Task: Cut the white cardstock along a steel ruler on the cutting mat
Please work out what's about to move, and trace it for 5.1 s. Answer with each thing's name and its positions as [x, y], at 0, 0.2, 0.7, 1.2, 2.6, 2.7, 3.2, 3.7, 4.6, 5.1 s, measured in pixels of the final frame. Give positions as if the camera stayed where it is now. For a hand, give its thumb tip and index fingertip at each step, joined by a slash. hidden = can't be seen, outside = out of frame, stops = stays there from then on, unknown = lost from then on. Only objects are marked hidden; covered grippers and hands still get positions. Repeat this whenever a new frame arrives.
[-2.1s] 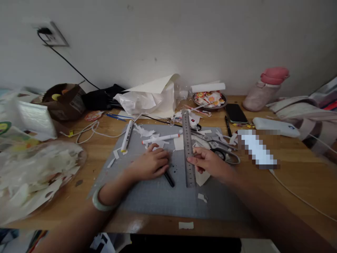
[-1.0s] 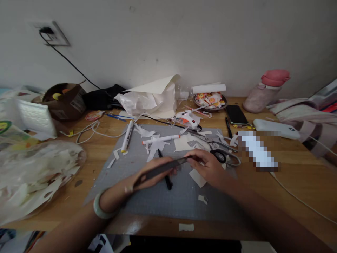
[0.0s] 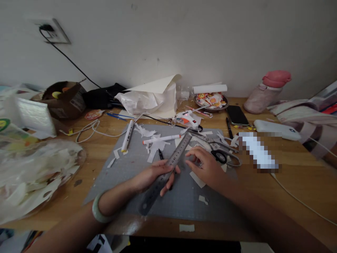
steel ruler: [167, 171] [167, 170] [178, 177] [182, 181] [184, 172] [184, 172] [184, 175] [182, 176] [180, 174] [180, 174]
left hand: [175, 166]/[178, 173] [172, 161]/[179, 171] [178, 174]/[184, 170] [183, 180]/[181, 180] [173, 171]/[179, 162] [174, 175]/[181, 163] [174, 181]/[184, 168] [175, 179]/[180, 170] stops
right hand: [187, 160]/[186, 158] [190, 156]/[189, 155] [184, 164]/[180, 164] [182, 165]/[186, 174] [184, 166]/[188, 170] [184, 166]/[187, 169] [184, 165]/[186, 172] [183, 166]/[185, 172] [182, 165]/[184, 169] [182, 165]/[184, 169]

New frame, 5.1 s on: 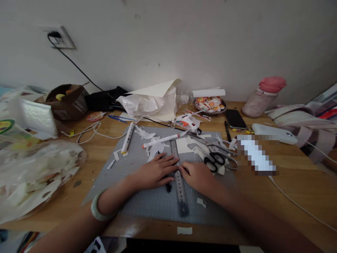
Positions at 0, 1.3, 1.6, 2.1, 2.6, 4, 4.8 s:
right hand: [181, 167]/[183, 171] [181, 169]/[183, 173] [181, 169]/[184, 174] [181, 169]/[184, 174] [180, 168]/[183, 173] [179, 171]/[176, 162] [179, 171]/[176, 162]

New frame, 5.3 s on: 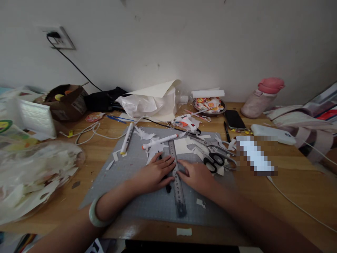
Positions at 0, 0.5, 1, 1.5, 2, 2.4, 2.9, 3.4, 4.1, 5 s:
steel ruler: [176, 178] [176, 178] [176, 178] [177, 183] [176, 181] [175, 173] [174, 166] [174, 164] [173, 163] [172, 160]
black pen: [168, 188] [168, 188] [168, 188] [160, 172] [153, 157] [197, 133] [189, 144] [185, 139] [187, 144] [184, 150]
white marker with orange ends: [160, 141] [160, 141] [160, 141] [160, 141] [160, 141] [160, 141] [160, 141] [160, 141] [157, 135] [158, 133]
left hand: [173, 178]/[177, 166] [173, 178]/[176, 167] [174, 177]/[176, 167] [179, 190]/[177, 168] [178, 191]/[176, 167] [180, 176]/[175, 165] [172, 173]/[176, 154] [171, 178]/[177, 156] [172, 174]/[170, 139] [169, 150]/[169, 136]
right hand: [179, 172]/[177, 160] [178, 172]/[177, 161] [178, 172]/[177, 161] [168, 158]/[161, 158] [166, 146]/[164, 149] [188, 139]/[184, 137] [184, 144]/[179, 143] [185, 142]/[178, 137] [183, 147]/[180, 143] [176, 162]/[175, 149]

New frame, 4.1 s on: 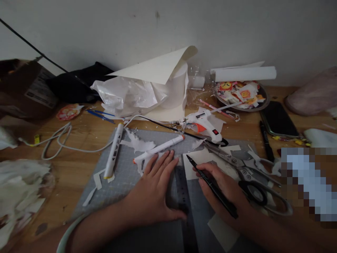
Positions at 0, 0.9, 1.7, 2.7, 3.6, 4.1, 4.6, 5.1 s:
black pen: [212, 186] [204, 189] [198, 193] [198, 190] [197, 189] [197, 189] [216, 186] [213, 181]
left hand: [183, 218]/[179, 160] [177, 177]/[177, 153] [175, 173]/[176, 156] [174, 171]/[178, 157] [180, 189]/[180, 161] [181, 189]/[182, 161] [180, 191]/[185, 168] [180, 188]/[186, 167]
right hand: [202, 180]/[196, 169] [189, 205]/[188, 179] [184, 218]/[182, 184] [185, 219]/[185, 180] [185, 219]/[185, 179] [186, 219]/[184, 179] [206, 185]/[194, 170] [203, 176]/[200, 171]

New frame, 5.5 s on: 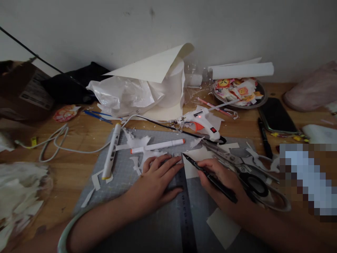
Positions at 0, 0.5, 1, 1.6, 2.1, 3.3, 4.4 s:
black pen: [210, 178] [209, 177] [209, 178] [211, 181] [211, 184] [213, 189] [214, 190]
right hand: [200, 174]/[196, 168] [200, 175]/[196, 170] [200, 175]/[196, 169] [202, 176]/[197, 173] [202, 177]/[197, 173] [204, 180]/[199, 178] [204, 179]/[200, 179]

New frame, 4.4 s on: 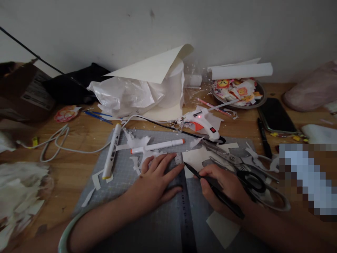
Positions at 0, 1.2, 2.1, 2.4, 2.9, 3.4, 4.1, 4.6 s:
steel ruler: [183, 204] [183, 204] [184, 205] [184, 205] [184, 206] [178, 212] [177, 216] [178, 226]
black pen: [214, 190] [204, 180] [214, 167] [213, 167] [205, 178] [204, 165] [205, 166] [222, 158]
white cardstock with cutouts: [203, 160] [208, 165] [222, 182] [223, 183] [225, 179] [225, 193] [225, 195] [227, 193]
black-handled scissors: [243, 176] [243, 176] [249, 162] [246, 163] stops
gray-handled scissors: [248, 168] [248, 168] [261, 160] stops
left hand: [177, 184]/[183, 166] [178, 185]/[178, 165] [177, 184]/[186, 168] [177, 184]/[180, 162] [179, 186]/[179, 155] [173, 193]/[174, 161] [169, 192]/[173, 171] [190, 215]/[196, 179]
right hand: [204, 179]/[200, 179] [196, 177]/[189, 170] [206, 165]/[197, 159] [206, 165]/[197, 158] [195, 180]/[193, 170] [192, 176]/[189, 154] [192, 178]/[192, 158] [220, 154]/[213, 153]

